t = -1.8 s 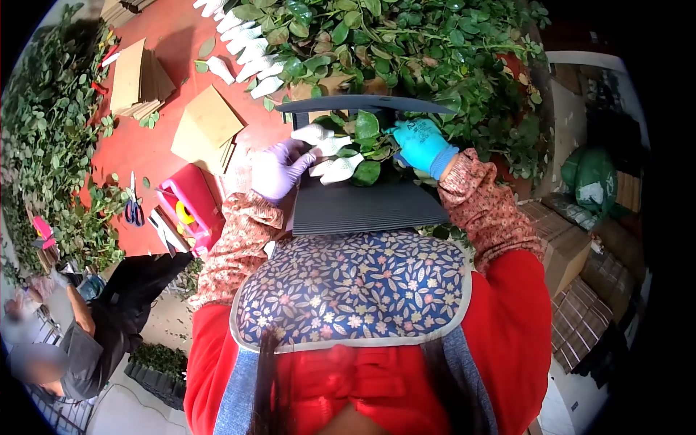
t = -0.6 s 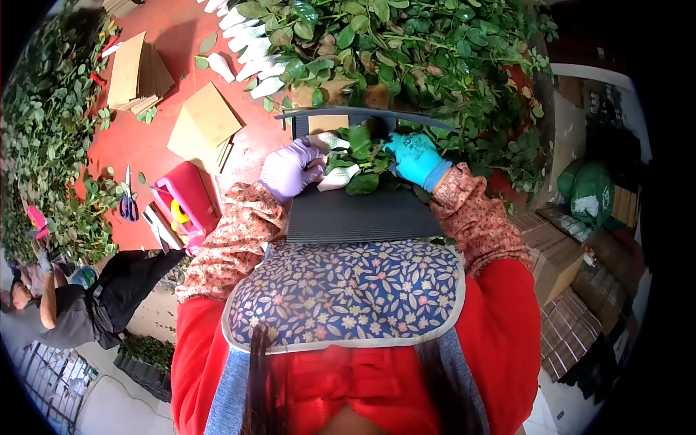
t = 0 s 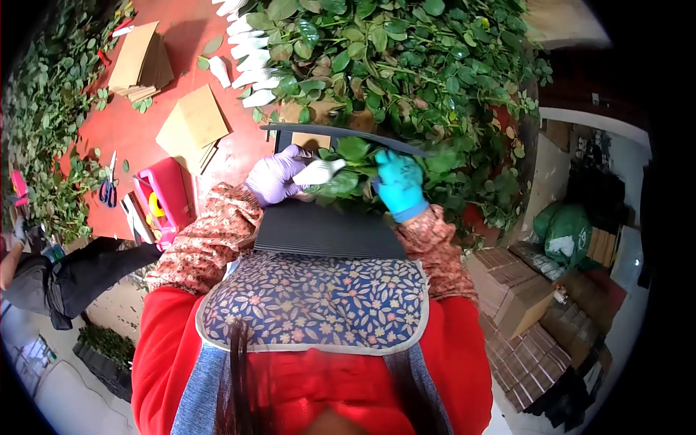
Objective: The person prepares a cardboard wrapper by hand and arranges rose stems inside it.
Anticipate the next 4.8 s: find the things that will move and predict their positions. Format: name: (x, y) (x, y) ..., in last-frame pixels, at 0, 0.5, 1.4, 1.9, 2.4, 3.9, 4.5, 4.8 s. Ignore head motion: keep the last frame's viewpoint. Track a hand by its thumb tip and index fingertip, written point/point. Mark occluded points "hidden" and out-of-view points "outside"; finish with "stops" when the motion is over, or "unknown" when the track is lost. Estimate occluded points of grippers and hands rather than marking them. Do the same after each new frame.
bunch of pink roses with leafy stems: (357, 176) (350, 170) (368, 189) (374, 179) (378, 169) (387, 177) (421, 155) (414, 153)
single long-stemmed pink rose: hidden hidden hidden hidden hidden hidden (457, 177) (410, 142)
left hand: (304, 186)/(313, 170) (311, 171)/(318, 162) (304, 190)/(314, 155) (307, 186)/(314, 151) (314, 187)/(311, 151) (314, 194)/(319, 157) (309, 178)/(316, 150) (326, 174)/(320, 150)
right hand: (375, 179)/(379, 151) (376, 168)/(371, 148) (406, 250)/(418, 242) (455, 243)/(446, 237) (454, 174)/(448, 177) unknown

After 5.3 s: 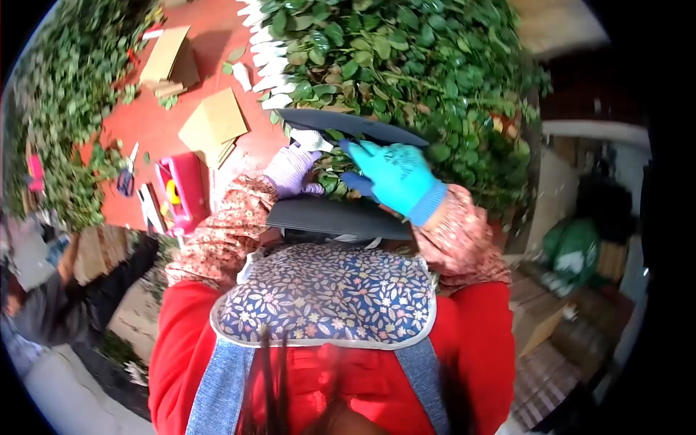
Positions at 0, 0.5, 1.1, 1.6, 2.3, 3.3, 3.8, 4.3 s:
white mesh bud sleeve: (311, 140) (322, 138) (324, 150) (322, 153) (319, 158) (307, 147) (309, 150) (246, 138)
left hand: (322, 189)/(320, 148) (309, 187)/(318, 159) (307, 146)/(307, 147) (335, 165)/(334, 156) (311, 171)/(305, 152) (308, 149)/(295, 145) (306, 146)/(304, 145) (222, 132)/(223, 129)
right hand: (350, 176)/(351, 143) (361, 158)/(349, 134) (361, 169)/(349, 149) (360, 174)/(355, 158) (365, 176)/(351, 152) stops

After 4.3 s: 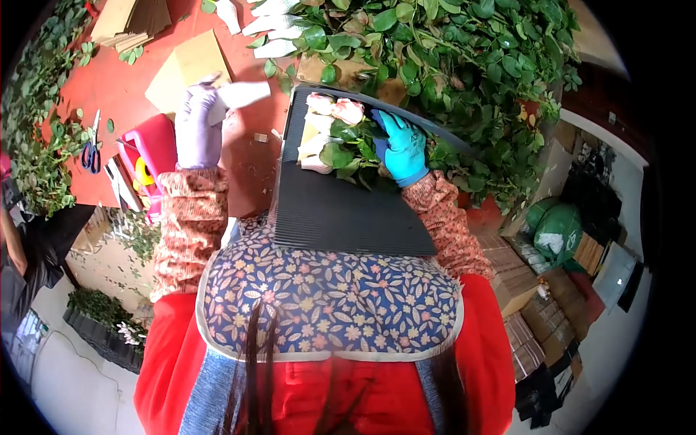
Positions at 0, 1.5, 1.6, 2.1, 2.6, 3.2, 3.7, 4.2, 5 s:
bunch of pink roses with leafy stems: (361, 150) (361, 150) (361, 150) (361, 150) (369, 123) (385, 123) (387, 124) (385, 124) (375, 125)
white mesh bud sleeve: (241, 95) (246, 168) (223, 219) hidden hidden hidden hidden hidden hidden
left hand: (209, 89)/(211, 84) (226, 187)/(223, 186) (218, 236)/(213, 233) (234, 185)/(229, 186) (305, 150)/(304, 144) (327, 166)/(329, 151) (325, 164)/(329, 157) (323, 161)/(329, 150) (231, 230)/(226, 228)
right hand: (383, 136)/(375, 108) (374, 128)/(374, 99) (376, 129)/(373, 98) (362, 167)/(353, 150) (344, 155)/(336, 144) (347, 162)/(354, 157) (350, 163)/(358, 158) (345, 162)/(355, 156) (341, 156)/(346, 154)

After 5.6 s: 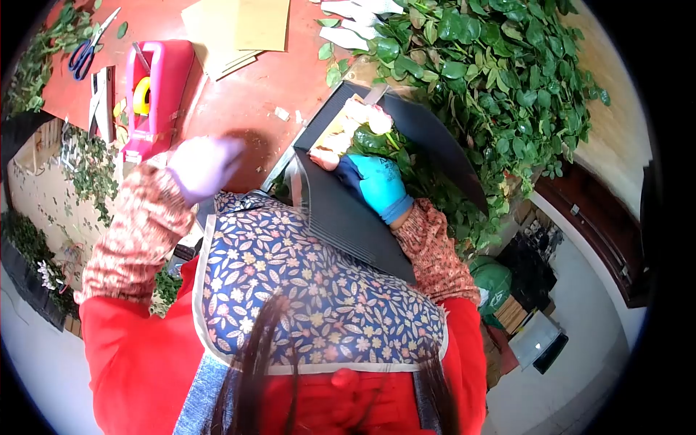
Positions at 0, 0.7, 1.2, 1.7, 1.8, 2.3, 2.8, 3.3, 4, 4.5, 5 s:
bunch of pink roses with leafy stems: (389, 152) (382, 151) (393, 149) (402, 158) (401, 158) (403, 156) (405, 163) (397, 169) (405, 176) (398, 179) (407, 180)
left hand: (228, 165)/(234, 152) (306, 153)/(330, 147) (313, 146)/(320, 136) (322, 155)/(324, 160) (320, 154)/(329, 163) (317, 167)/(337, 167) (342, 163)/(350, 157) (335, 162)/(347, 156) (339, 152)/(352, 143) (334, 154)/(355, 150) (332, 148)/(354, 145)
right hand: (343, 168)/(339, 165) (347, 161)/(337, 158) (345, 164)/(349, 163) (363, 157)/(371, 152) (359, 165)/(368, 161) (353, 161)/(357, 155) (351, 163)/(353, 159) (367, 148)/(374, 143) (397, 148)/(408, 139) (385, 147)/(390, 144) (386, 162)/(391, 144)

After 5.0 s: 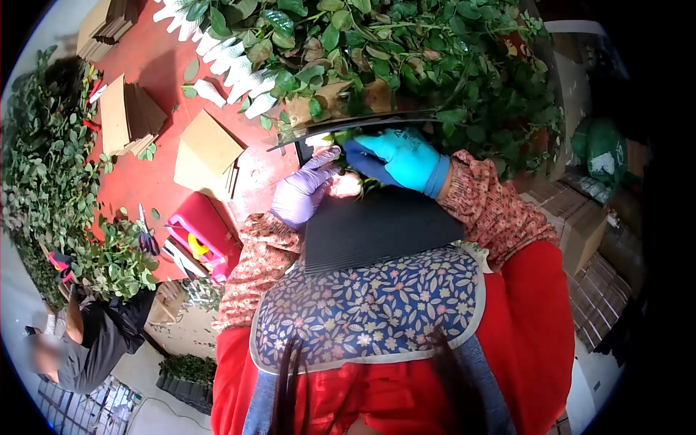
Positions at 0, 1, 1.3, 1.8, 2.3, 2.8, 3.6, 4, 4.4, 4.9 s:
bunch of pink roses with leafy stems: (375, 169) (370, 171) (370, 172) (380, 183) (376, 167) (366, 163) (369, 177) (372, 187) (373, 182) (370, 166)
left hand: (326, 184)/(338, 167) (325, 168)/(332, 152) (330, 172)/(334, 160) (331, 182)/(335, 167) (330, 170)/(331, 154) (328, 169)/(330, 150) (333, 167)/(336, 149) (333, 164)/(338, 161) (289, 178)/(297, 166) (322, 163)/(321, 133)
right hand: (356, 165)/(350, 147) (346, 136)/(336, 126) (345, 143)/(337, 132) (364, 166)/(359, 152) (376, 178)/(364, 166) (344, 126)/(330, 113) (349, 139)/(332, 122) (359, 154)/(350, 137) (357, 146)/(344, 126) (341, 129)/(331, 115)

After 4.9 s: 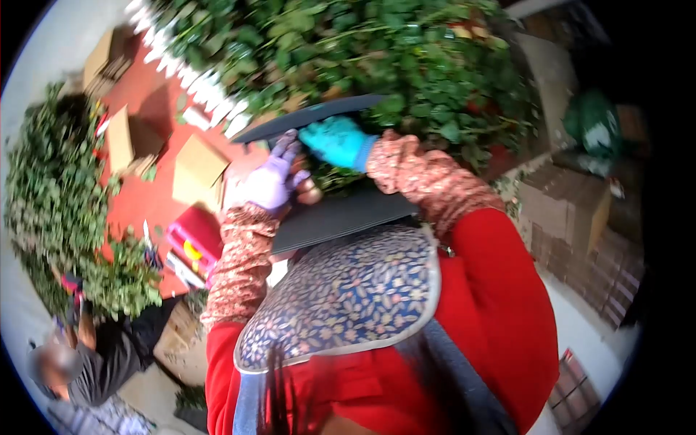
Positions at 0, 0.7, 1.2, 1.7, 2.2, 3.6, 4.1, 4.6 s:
bunch of pink roses with leafy stems: (348, 174) (360, 154) (359, 144) (357, 144) (358, 152) stops
left hand: (299, 176)/(295, 148) (298, 170)/(292, 151) (294, 175)/(289, 156) (292, 176)/(289, 158) (271, 199)/(274, 174) (357, 212)/(361, 213) (358, 221)/(363, 222) (355, 231)/(359, 232)
right hand: (315, 142)/(304, 130) (418, 133)/(411, 126) (413, 104)/(401, 88) (412, 107)/(403, 96) (424, 105)/(415, 85) (436, 118)/(431, 98) (471, 162)/(472, 143) (466, 163)/(465, 150)

